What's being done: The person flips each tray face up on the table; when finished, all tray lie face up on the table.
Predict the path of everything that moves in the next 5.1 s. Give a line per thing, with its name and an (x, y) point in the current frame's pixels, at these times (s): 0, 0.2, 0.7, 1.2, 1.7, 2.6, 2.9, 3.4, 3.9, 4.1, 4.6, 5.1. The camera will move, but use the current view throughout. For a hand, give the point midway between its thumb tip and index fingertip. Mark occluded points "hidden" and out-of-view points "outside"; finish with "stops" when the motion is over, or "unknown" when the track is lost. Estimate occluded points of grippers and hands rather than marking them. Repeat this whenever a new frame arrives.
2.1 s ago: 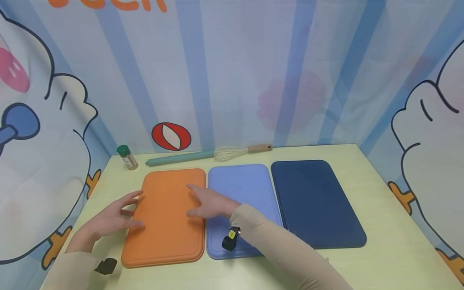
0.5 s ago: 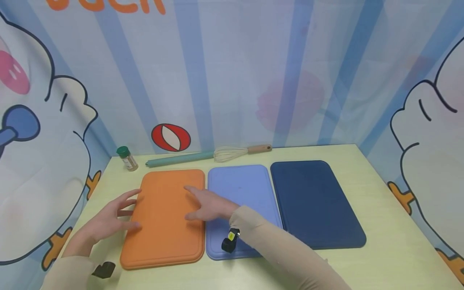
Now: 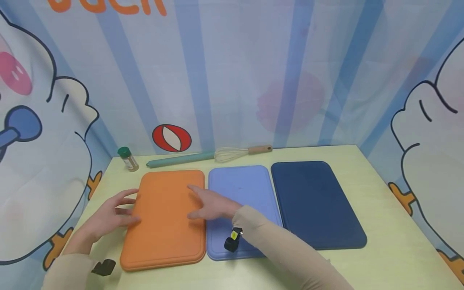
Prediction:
orange tray: (168, 217) (167, 216) (166, 213) (165, 211) (165, 209) (168, 206) (169, 206) (171, 203) (171, 203) (171, 204) (173, 203) (175, 202)
left hand: (148, 199) (147, 195) (147, 190) (144, 186) (144, 181) (148, 173) (151, 172) (155, 169) (158, 168) (159, 167) (163, 166) (166, 164)
right hand: (190, 196) (191, 195) (191, 194) (180, 194) (163, 201) (140, 198) (137, 201) (139, 202) (139, 197) (138, 197) (142, 199) (145, 199)

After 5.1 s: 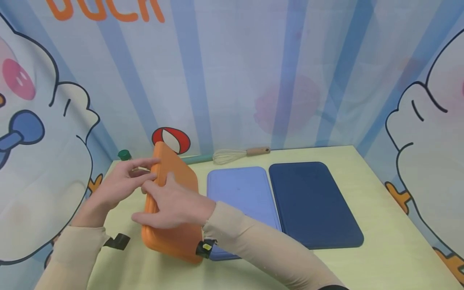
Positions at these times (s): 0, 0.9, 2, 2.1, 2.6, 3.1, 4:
orange tray: (173, 203) (176, 204) (165, 202) (165, 201) (161, 199) stops
left hand: (165, 165) (169, 163) (175, 162) (176, 161) (180, 161) (184, 163) (173, 171)
right hand: (144, 199) (158, 201) (162, 198) (162, 197) (167, 195) (174, 191) (184, 192)

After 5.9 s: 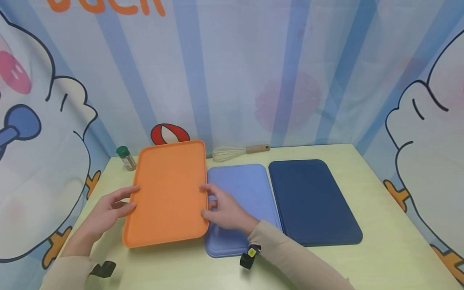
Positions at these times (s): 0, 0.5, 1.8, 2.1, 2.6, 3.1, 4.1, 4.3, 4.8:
orange tray: (169, 193) (167, 196) (164, 208) stops
left hand: (146, 190) (145, 192) (144, 202) (144, 204) (143, 205) (141, 205) (156, 193) (167, 188) (191, 184)
right hand: (202, 195) (202, 198) (200, 223) (200, 224) (200, 224) (197, 218) (214, 199) (222, 196) (243, 192)

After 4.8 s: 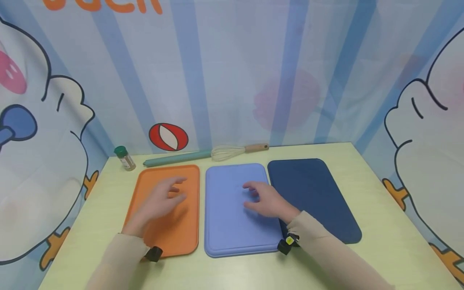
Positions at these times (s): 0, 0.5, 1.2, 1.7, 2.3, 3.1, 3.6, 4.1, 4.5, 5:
left hand: (190, 184) (209, 186) (218, 186) (219, 185) (220, 185) (215, 182) (211, 180) (211, 176) (212, 175) (213, 173)
right hand: (242, 191) (258, 190) (260, 194) (260, 197) (260, 196) (260, 195) (259, 196) (250, 193) (231, 196) (209, 198)

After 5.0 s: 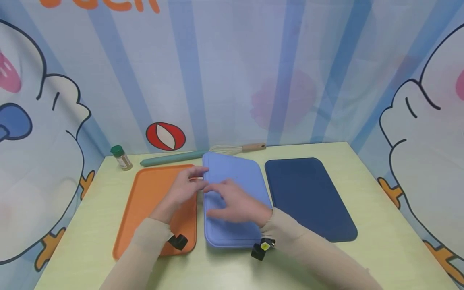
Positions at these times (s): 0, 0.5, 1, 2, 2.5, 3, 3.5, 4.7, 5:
light blue tray: (238, 201) (238, 200) (239, 199) (239, 198) (239, 196) (240, 193) (238, 191) (236, 190) (234, 190)
left hand: (210, 172) (211, 171) (212, 169) (214, 167) (215, 164) (218, 161) (219, 156) (225, 150) (227, 149)
right hand: (207, 197) (200, 200) (202, 200) (205, 199) (208, 196) (211, 190) (212, 186) (218, 179) (219, 177)

